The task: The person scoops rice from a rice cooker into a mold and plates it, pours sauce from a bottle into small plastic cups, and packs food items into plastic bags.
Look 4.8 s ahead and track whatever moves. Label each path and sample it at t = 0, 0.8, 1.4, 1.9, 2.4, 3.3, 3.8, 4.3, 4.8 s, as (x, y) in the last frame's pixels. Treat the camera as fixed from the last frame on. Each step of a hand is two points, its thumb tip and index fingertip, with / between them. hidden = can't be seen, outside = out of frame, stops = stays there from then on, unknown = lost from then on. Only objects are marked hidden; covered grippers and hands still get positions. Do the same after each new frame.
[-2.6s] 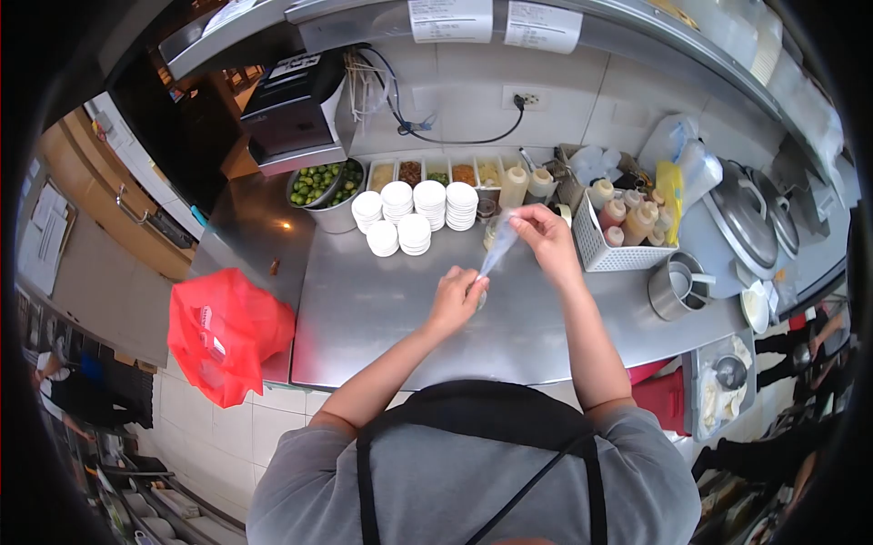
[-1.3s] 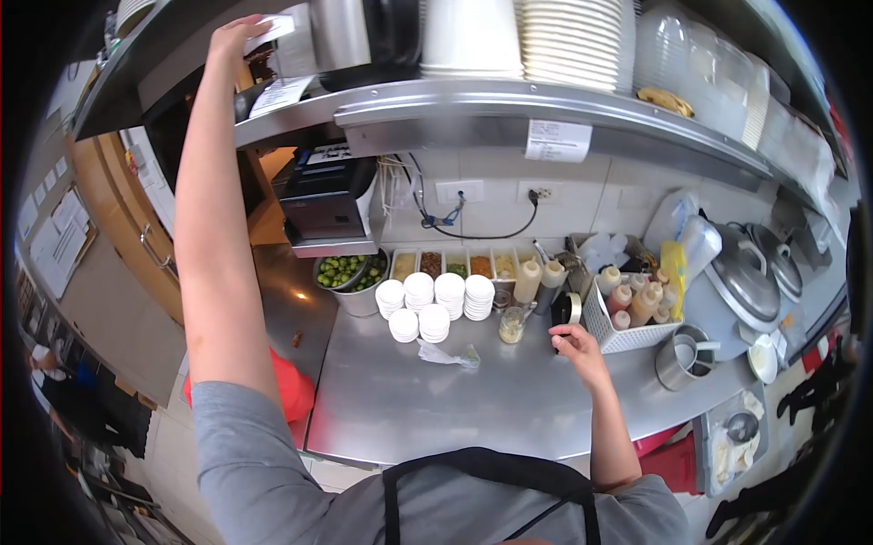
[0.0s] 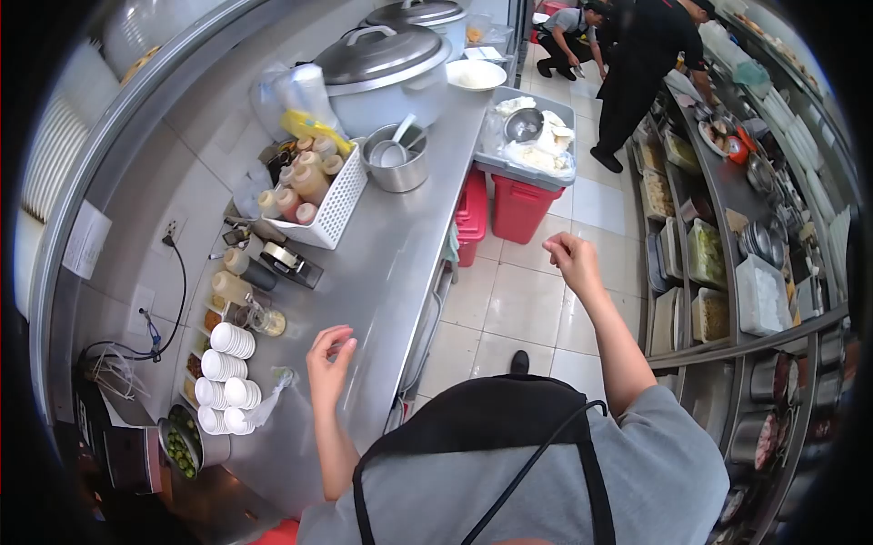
white pack of plastic bags with blue stripe: (483, 54) (483, 54) (483, 54) (483, 54) (483, 54) (526, 32) (563, 75) (572, 131) (530, 212)
left hand: (352, 343)/(349, 333) (571, 203)/(563, 198) (619, 95)/(615, 93) (570, 83)/(564, 85) (539, 65)/(533, 68) (531, 66)/(526, 74) (597, 79)/(579, 77) (585, 122)/(575, 127) (547, 203)/(537, 213)
right hand: (544, 247)/(551, 250) (683, 176)/(689, 178) (690, 115)/(696, 108) (596, 60)/(592, 52) (540, 47)/(534, 44) (530, 24)/(525, 20) (566, 63)/(556, 63) (576, 100)/(561, 100) (553, 96)/(543, 95)

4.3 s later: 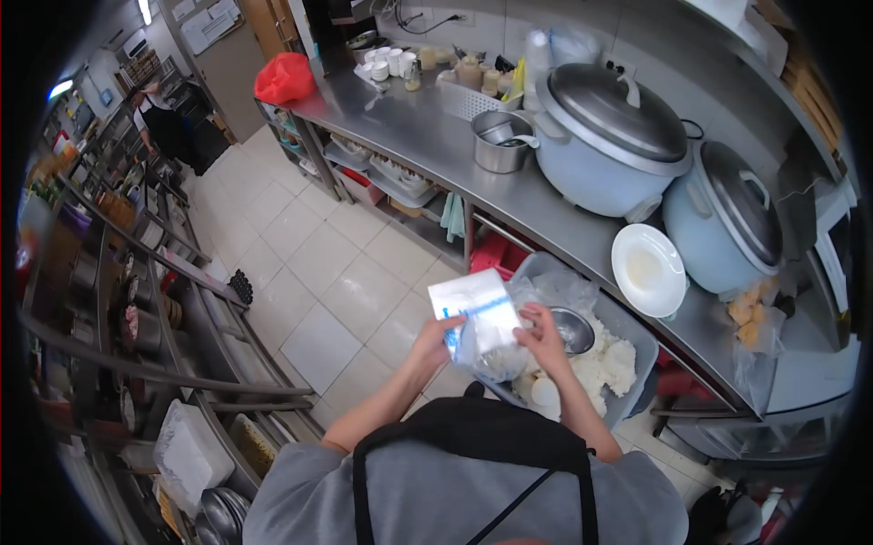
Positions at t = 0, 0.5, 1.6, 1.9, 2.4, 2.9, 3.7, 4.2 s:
white pack of plastic bags with blue stripe: (475, 313) (397, 219) (445, 133) (445, 133) (445, 133) hidden hidden hidden
green cloth: (677, 300) (677, 300) (677, 300) (682, 295) (694, 317) (723, 380) (687, 319) (713, 313)
left hand: (464, 316)/(468, 306) (383, 215)/(384, 210) (643, 400)/(662, 383) (669, 349)/(678, 328) (709, 349)/(713, 351) (724, 386)/(728, 379) (715, 380)/(712, 377) (731, 353)/(728, 350)
right hand: (515, 332)/(525, 308) (541, 306)/(548, 293) (615, 535)/(624, 535) (652, 531)/(660, 529) (705, 458)/(708, 455) (729, 380)/(726, 384) (690, 330)/(693, 311) (757, 342)/(760, 328)

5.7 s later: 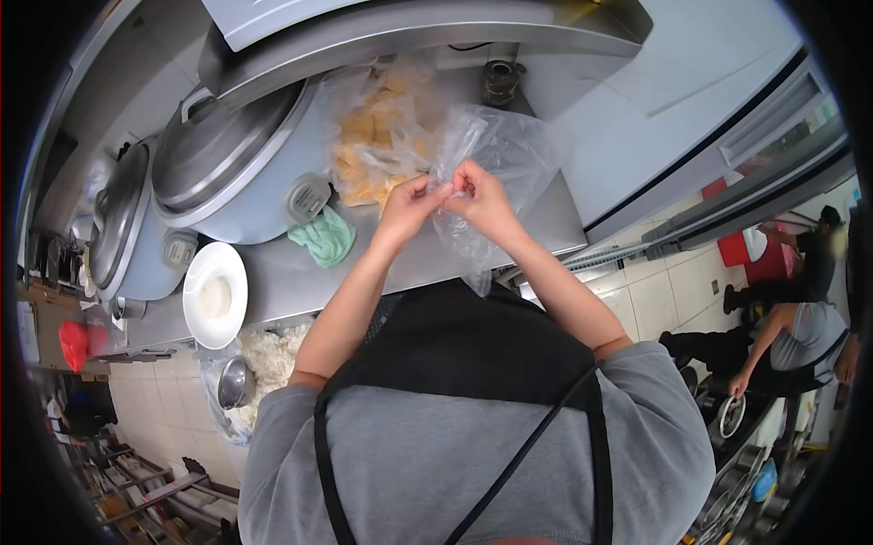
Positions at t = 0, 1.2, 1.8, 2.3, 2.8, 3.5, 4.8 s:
large clear plastic bag: (491, 184) (453, 231) (473, 208) (425, 242) stops
small bag of yellow food: (405, 188) (405, 188) (405, 188) (405, 188) (398, 189) (369, 184) (409, 185)
left hand: (444, 188)/(449, 191) (443, 216)/(435, 181) (419, 194)/(431, 187) (377, 261)/(374, 241) (374, 197)/(373, 186) (346, 136)/(337, 131) (395, 209)/(393, 185)
right hand: (444, 197)/(455, 187) (475, 175)/(453, 167) (517, 182)/(520, 180) (485, 243)/(493, 240) (449, 200)/(444, 193) (369, 124)/(367, 107) (417, 179)/(409, 177)

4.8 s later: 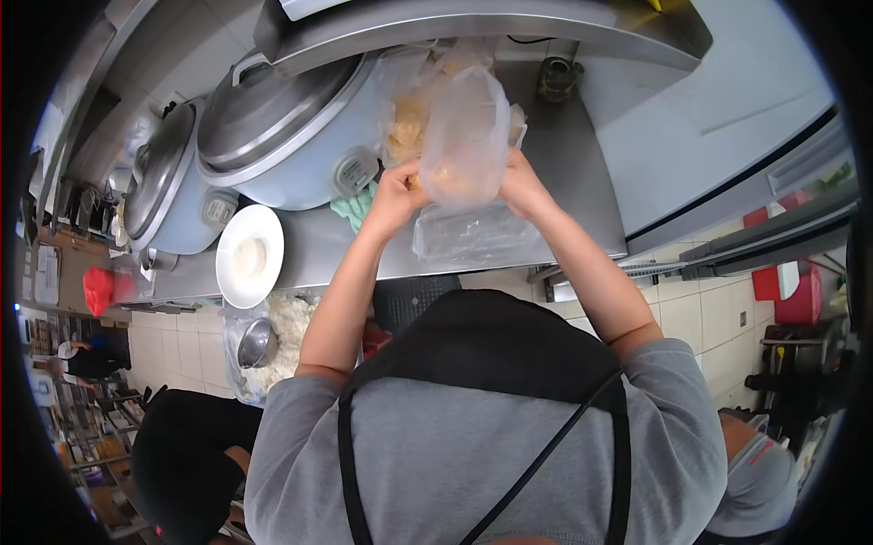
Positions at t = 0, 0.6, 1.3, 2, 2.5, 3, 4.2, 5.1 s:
large clear plastic bag: (475, 233) (475, 233) (475, 233) (483, 201) (488, 201) (480, 201) (490, 224) (490, 224)
small bag of yellow food: (460, 170) (448, 176) (531, 142) (481, 204) (495, 230) (499, 240) stops
small bag of yellow food: (514, 127) (514, 127) (514, 127) (514, 127) (514, 127) (514, 127) (500, 153) (481, 166)
left hand: (443, 192)/(444, 169) (442, 183)/(444, 164) (497, 178)/(494, 161) (422, 180)/(416, 175) (469, 179)/(475, 157) (454, 184)/(460, 160) (522, 108)/(518, 83) (468, 169)/(470, 149)
right hand: (470, 165)/(462, 163) (464, 166)/(461, 160) (534, 179)/(544, 153) (494, 214)/(482, 194) (502, 233)/(488, 223) (487, 226)/(477, 227) (554, 106)/(556, 96) (486, 157)/(476, 148)

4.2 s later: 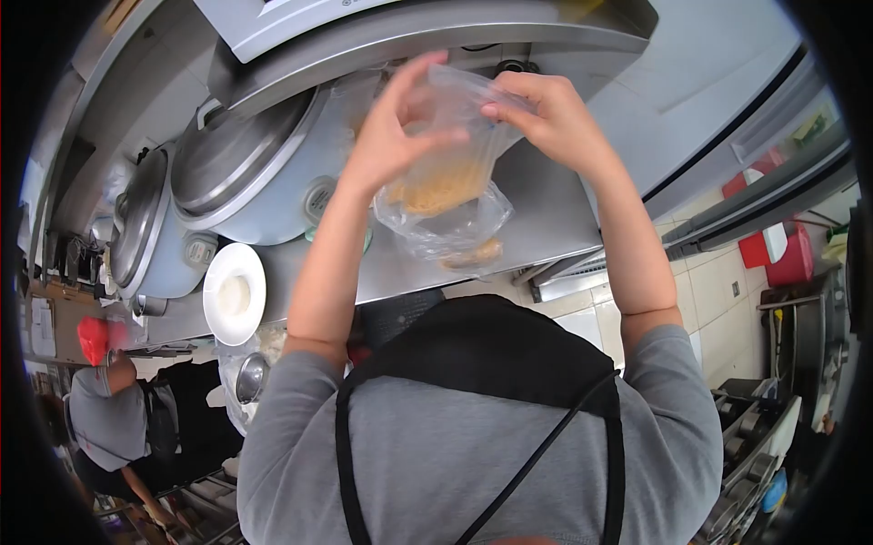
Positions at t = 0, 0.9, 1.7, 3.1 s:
small bag of yellow food: (442, 170) (433, 183) (434, 190) hidden
left hand: (460, 121)/(456, 97) (420, 188)/(421, 168) (417, 182)/(424, 166) (356, 105)/(352, 95)
right hand: (492, 114)/(494, 104) (438, 173)/(428, 166) (441, 177)/(440, 171) (440, 222)/(427, 199)

